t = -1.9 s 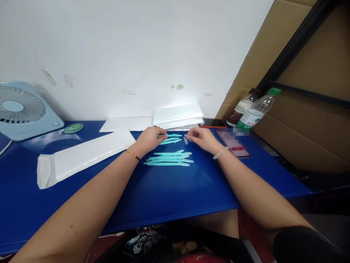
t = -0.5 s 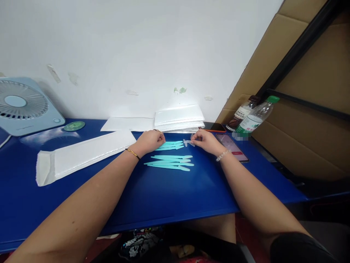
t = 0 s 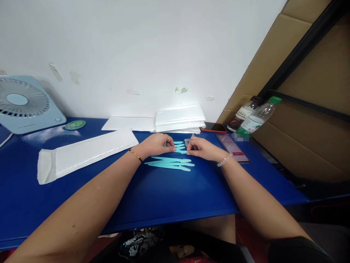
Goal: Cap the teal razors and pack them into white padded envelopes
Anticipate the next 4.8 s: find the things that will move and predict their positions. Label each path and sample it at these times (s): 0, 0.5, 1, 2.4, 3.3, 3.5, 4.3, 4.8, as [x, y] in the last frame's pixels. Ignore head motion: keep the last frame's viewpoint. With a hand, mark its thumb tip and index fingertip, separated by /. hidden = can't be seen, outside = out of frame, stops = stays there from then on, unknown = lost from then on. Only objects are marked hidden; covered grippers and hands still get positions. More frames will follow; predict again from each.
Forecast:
left hand: [175, 149]/[173, 149] [168, 146]/[166, 142] [173, 149]/[169, 149] [176, 158]/[173, 156] [172, 159]/[169, 160] [172, 152]/[169, 153] [171, 144]/[166, 145] [170, 144]/[166, 148]
right hand: [187, 153]/[189, 153] [189, 153]/[190, 151] [187, 148]/[191, 148] [186, 159]/[187, 157] [186, 160]/[186, 160] [188, 150]/[189, 151] [191, 150]/[187, 148] [191, 142]/[189, 139]

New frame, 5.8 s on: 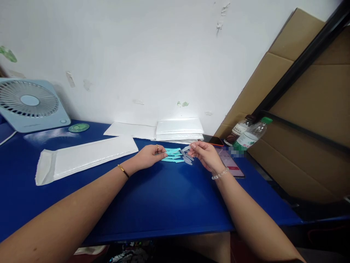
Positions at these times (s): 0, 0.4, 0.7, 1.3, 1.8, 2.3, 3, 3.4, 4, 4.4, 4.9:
teal razor: [171, 152] [173, 153] [172, 158] [169, 176] stops
teal razor: hidden hidden hidden hidden [171, 152] [173, 153] [171, 170] stops
teal razor: hidden hidden hidden hidden hidden hidden [172, 160] [173, 164] [168, 166] stops
left hand: [169, 155]/[164, 158] [169, 157]/[166, 160] [172, 162]/[167, 165] [165, 160]/[161, 161] [165, 154]/[161, 160] [167, 154]/[164, 159] [164, 158]/[163, 160] [166, 163]/[165, 165] [159, 153]/[157, 154] [159, 152]/[158, 153] [162, 153]/[161, 155]
right hand: [193, 146]/[191, 147] [187, 148]/[186, 150] [184, 153]/[185, 157] [192, 162]/[191, 164] [192, 147]/[193, 151] [187, 150]/[188, 154] [185, 160]/[184, 160] [181, 165]/[180, 166] [192, 158]/[192, 159] [192, 157]/[192, 157] [187, 155]/[186, 156]

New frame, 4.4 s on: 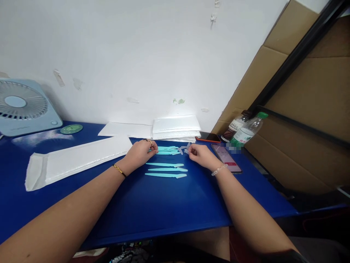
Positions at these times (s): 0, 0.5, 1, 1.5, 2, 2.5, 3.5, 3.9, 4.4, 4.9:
left hand: [156, 151]/[156, 152] [160, 152]/[158, 153] [166, 163]/[163, 162] [157, 150]/[155, 154] [158, 150]/[157, 154] [159, 155]/[160, 153] [158, 149]/[156, 153] [161, 152]/[159, 156] [155, 151]/[156, 151] [157, 154]/[155, 153]
right hand: [190, 155]/[190, 155] [185, 153]/[183, 154] [182, 160]/[182, 161] [185, 151]/[184, 153] [184, 153]/[182, 154] [194, 151]/[189, 150] [187, 145]/[187, 149] [182, 150]/[182, 154] [192, 150]/[189, 148] [190, 146]/[189, 145]

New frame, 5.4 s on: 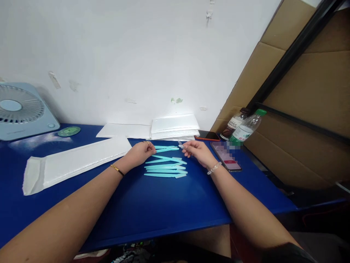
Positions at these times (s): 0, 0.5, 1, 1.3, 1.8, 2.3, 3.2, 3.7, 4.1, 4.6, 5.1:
right hand: [184, 146]/[183, 147] [179, 150]/[179, 151] [192, 147]/[187, 143] [190, 150]/[189, 150] [190, 142]/[191, 136] [190, 141]/[191, 140] [189, 145]/[189, 143] [182, 153]/[181, 151] [184, 146]/[180, 146] [185, 152]/[181, 153] [174, 155]/[172, 151]

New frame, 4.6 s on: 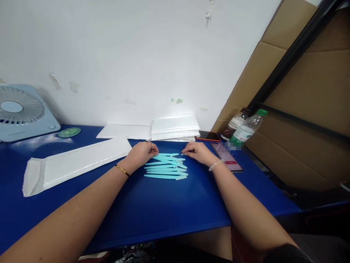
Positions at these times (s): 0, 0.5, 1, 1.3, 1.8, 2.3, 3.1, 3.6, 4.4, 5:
white padded envelope: [78, 164] [78, 164] [78, 164] [78, 164] [99, 158] [117, 160] [152, 163] [148, 157] [152, 144] [136, 144]
bunch of teal razors: [166, 167] [166, 167] [170, 167] [168, 169] [210, 134] [196, 138] [188, 154] [185, 157] [170, 138] hidden
left hand: [157, 154]/[157, 156] [158, 154]/[158, 156] [160, 171]/[161, 169] [164, 172]/[163, 163] [106, 146]/[102, 144] unknown
right hand: [185, 153]/[181, 154] [174, 156]/[172, 152] [176, 172]/[172, 167] [174, 173]/[173, 167] [199, 132]/[199, 136] [187, 142]/[188, 142] [193, 166]/[193, 164] [195, 162]/[193, 161] [176, 140]/[162, 133] [148, 103]/[153, 104]

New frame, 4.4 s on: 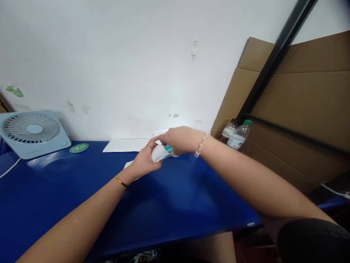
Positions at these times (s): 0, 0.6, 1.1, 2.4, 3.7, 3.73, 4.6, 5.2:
white padded envelope: [154, 155] [144, 155] [155, 164] [144, 141] stops
white padded envelope: [176, 136] [176, 136] hidden [170, 140] [98, 127] [94, 126] [90, 179] [90, 179]
bunch of teal razors: hidden hidden hidden hidden [158, 173] [157, 173] [168, 179] [168, 179]
left hand: [161, 163]/[162, 139] [149, 148]/[155, 136] [154, 142]/[153, 133] [149, 151]/[149, 160] [93, 103]/[98, 94] [89, 101]/[93, 91] [162, 172]/[161, 171] [160, 164]/[158, 165]
right hand: [174, 150]/[162, 145] [151, 124]/[155, 124] [162, 137]/[167, 138] [187, 133]/[185, 132] [165, 177]/[162, 164] [166, 177]/[162, 164] [178, 166]/[174, 165] [176, 163]/[176, 165]

